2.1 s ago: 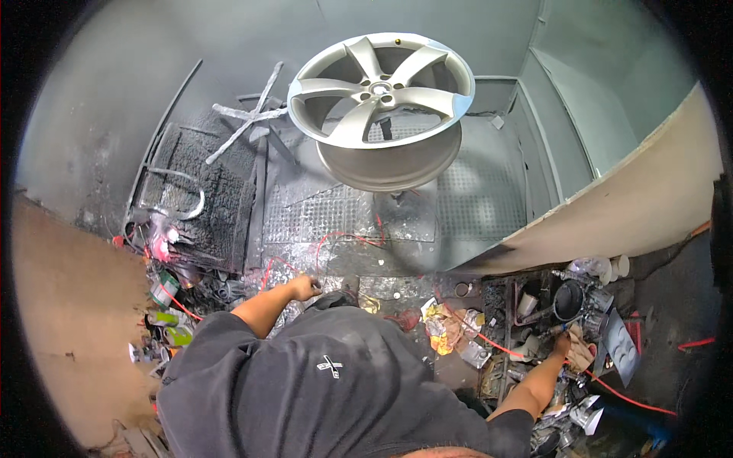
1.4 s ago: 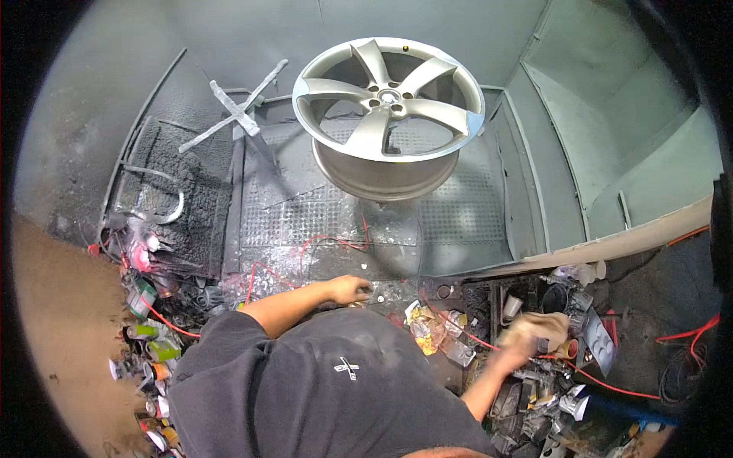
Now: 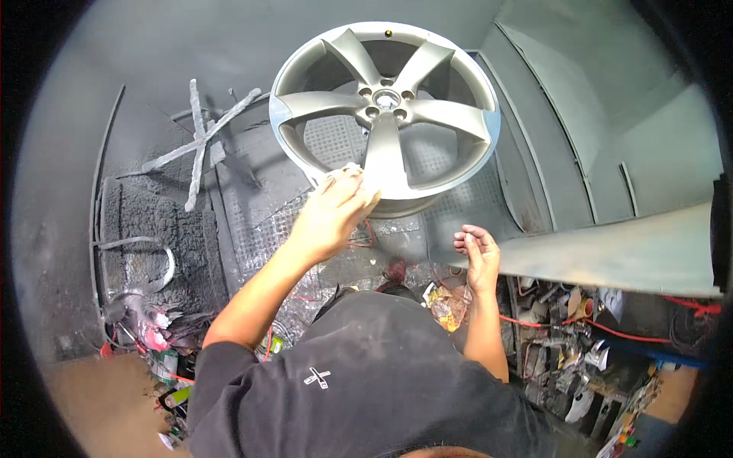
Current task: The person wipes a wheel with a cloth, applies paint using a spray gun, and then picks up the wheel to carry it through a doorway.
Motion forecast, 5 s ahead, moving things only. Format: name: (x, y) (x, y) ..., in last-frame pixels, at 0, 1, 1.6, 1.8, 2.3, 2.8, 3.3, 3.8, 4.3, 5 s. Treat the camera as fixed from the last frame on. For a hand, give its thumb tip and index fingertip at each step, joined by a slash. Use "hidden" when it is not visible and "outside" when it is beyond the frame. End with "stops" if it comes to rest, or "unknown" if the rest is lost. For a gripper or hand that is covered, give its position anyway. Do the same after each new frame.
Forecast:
beige cloth: (341, 176) (319, 166) (281, 132) (311, 165) (313, 179) (336, 155) (346, 168) (384, 188) (354, 195) (312, 164)
left hand: (359, 214)/(374, 189) (321, 193)/(327, 174) (274, 163)/(285, 149) (311, 199)/(320, 183) (320, 212)/(329, 195) (350, 149)/(355, 141) (343, 199)/(360, 176) (372, 217)/(384, 205) (349, 197)/(350, 171) (283, 187)/(289, 175)
right hand: (468, 235)/(464, 228) (461, 160)/(460, 151) (492, 142)/(479, 137) (504, 144)/(496, 135) (471, 163)/(466, 148) (461, 147)/(464, 139) (464, 136)/(466, 135) (478, 129)/(475, 128) (491, 123)/(489, 120) (427, 145)/(429, 133)

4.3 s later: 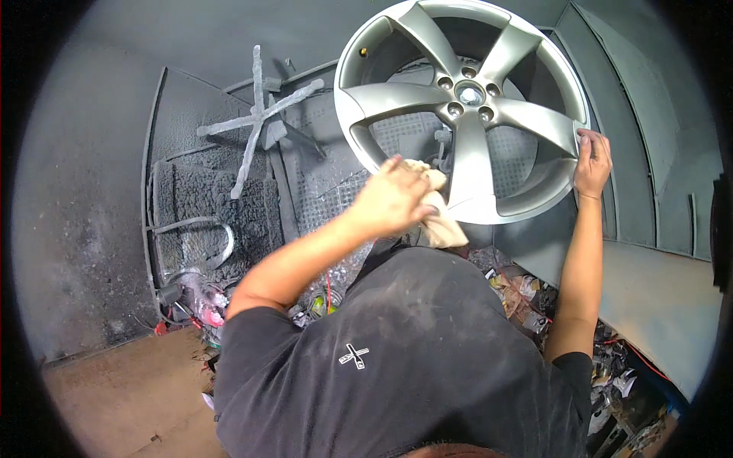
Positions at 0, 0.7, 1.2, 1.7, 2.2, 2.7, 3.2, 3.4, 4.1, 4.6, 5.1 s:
beige cloth: (433, 206) (387, 168) (395, 179) (383, 156) (376, 148) (375, 159) (424, 209) (440, 236) (518, 257) (564, 209) (530, 213)
left hand: (427, 206)/(429, 177) (354, 190)/(361, 177) (360, 191)/(374, 178) (379, 174)/(382, 163) (356, 164)/(363, 154) (359, 169)/(365, 159) (415, 248)/(420, 234) (418, 272)/(431, 266) (469, 269)/(471, 251) (411, 215)/(418, 223) (398, 193)/(406, 194)
right hand: (583, 139)/(580, 134) (520, 171)/(522, 152) (557, 157)/(551, 146) (579, 126)/(574, 119) (530, 179)/(529, 165) (531, 172)/(534, 163) (541, 167)/(542, 158) (543, 180)/(547, 163) (580, 238)/(536, 206) (555, 234)/(571, 206) (525, 238)/(535, 212)

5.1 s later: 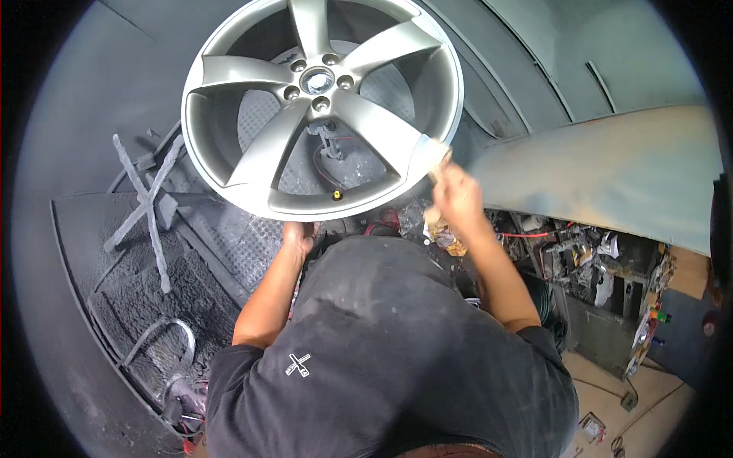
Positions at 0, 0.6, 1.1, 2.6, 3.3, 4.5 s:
beige cloth: (433, 158) (438, 150) (401, 191) (434, 150) (426, 161) (457, 109)
left hand: (301, 202)/(309, 200) (307, 202)/(317, 202) (302, 201)/(309, 200) (302, 206)/(314, 205) (264, 188)/(273, 186) (306, 196)/(319, 196)
right hand: (440, 183)/(438, 155) (447, 176)/(443, 151) (418, 211)/(400, 189) (447, 171)/(434, 142) (440, 183)/(429, 160) (466, 132)/(463, 105)

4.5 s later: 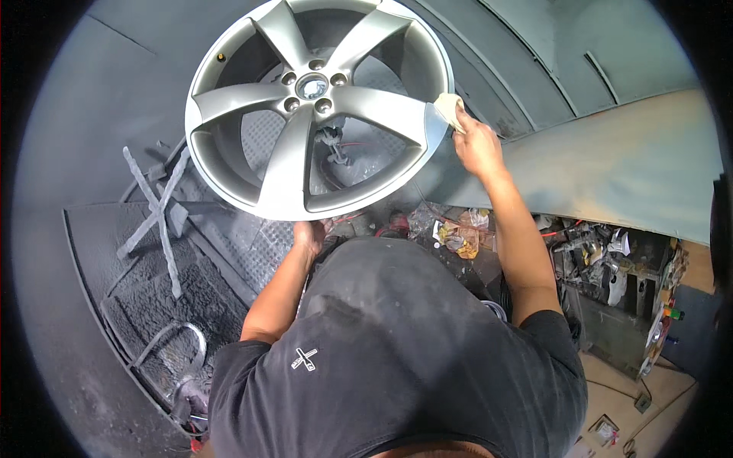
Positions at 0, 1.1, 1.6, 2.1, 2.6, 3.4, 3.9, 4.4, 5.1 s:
beige cloth: (449, 110) (419, 169) (443, 127) (442, 127) (438, 108) (433, 155) (450, 101) (448, 107) (440, 119)
left hand: (309, 204)/(322, 203) (269, 201)/(281, 197) (267, 193)/(281, 185) (302, 207)/(317, 204) (299, 206)/(318, 205) (261, 190)/(273, 185) (315, 204)/(329, 204) (293, 198)/(303, 195) (307, 207)/(322, 207)
right hand: (460, 133)/(454, 105) (428, 188)/(416, 165) (454, 150)/(447, 125) (450, 147)/(439, 121) (452, 132)/(442, 104) (444, 173)/(435, 152) (456, 126)/(454, 103) (455, 132)/(451, 110) (449, 148)/(442, 122)

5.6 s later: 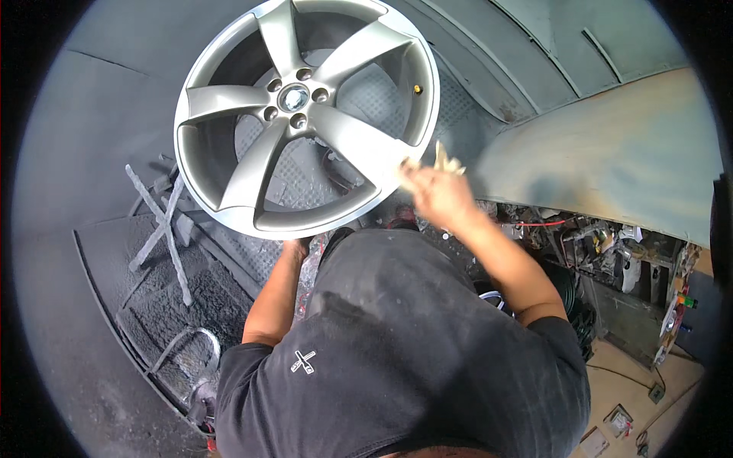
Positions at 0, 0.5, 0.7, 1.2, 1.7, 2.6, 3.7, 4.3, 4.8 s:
silver five-spoke wheel: (297, 103) (295, 103) (297, 98) (296, 102) (297, 102) (295, 99) (295, 95) (307, 91) (301, 97)
beige cloth: (417, 168) (430, 122) (438, 79) (435, 127) (420, 107) (427, 129) (419, 141) (445, 88) (383, 201)
left hand: (293, 212)/(307, 210) (255, 192)/(265, 186) (256, 190)/(265, 182) (301, 211)/(313, 206) (312, 208)/(330, 204) (244, 195)/(258, 187) (230, 176)/(238, 173) (251, 181)/(259, 177) (307, 206)/(318, 202)
right hand: (419, 188)/(402, 169) (446, 144)/(434, 123) (450, 102)/(440, 78) (442, 147)/(433, 129) (441, 132)/(424, 105) (441, 154)/(429, 134) (438, 166)/(424, 141) (456, 114)/(449, 83) (400, 215)/(378, 191)

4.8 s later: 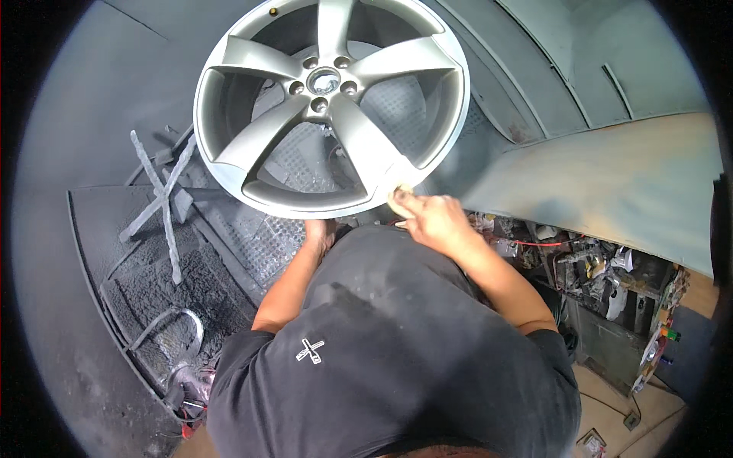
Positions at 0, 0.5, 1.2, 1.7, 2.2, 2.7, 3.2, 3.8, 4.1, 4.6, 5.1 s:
silver five-spoke wheel: (326, 87) (325, 88) (337, 86) (341, 85) (340, 82) (338, 86) (335, 88) (335, 86) (332, 87) stops
beige cloth: (401, 199) (425, 169) (431, 158) (415, 190) (447, 152) (441, 152) (441, 140) (446, 160) (448, 123) (444, 168) (440, 142)
left hand: (316, 196)/(327, 193) (323, 201)/(336, 198) (314, 201)/(325, 198) (302, 194)/(312, 193) (266, 182)/(274, 180) (329, 209)/(344, 210) (316, 203)/(328, 200) (263, 176)/(270, 170) (307, 202)/(319, 199) (313, 203)/(322, 201) (300, 202)/(310, 199)
right hand: (415, 215)/(397, 189) (435, 194)/(422, 161) (464, 176)/(438, 155) (429, 226)/(416, 179) (468, 183)/(452, 147) (469, 179)/(444, 147) (467, 172)/(447, 132) (461, 188)/(441, 153) (468, 153)/(449, 117) (472, 196)/(455, 156) (467, 164)/(449, 139)

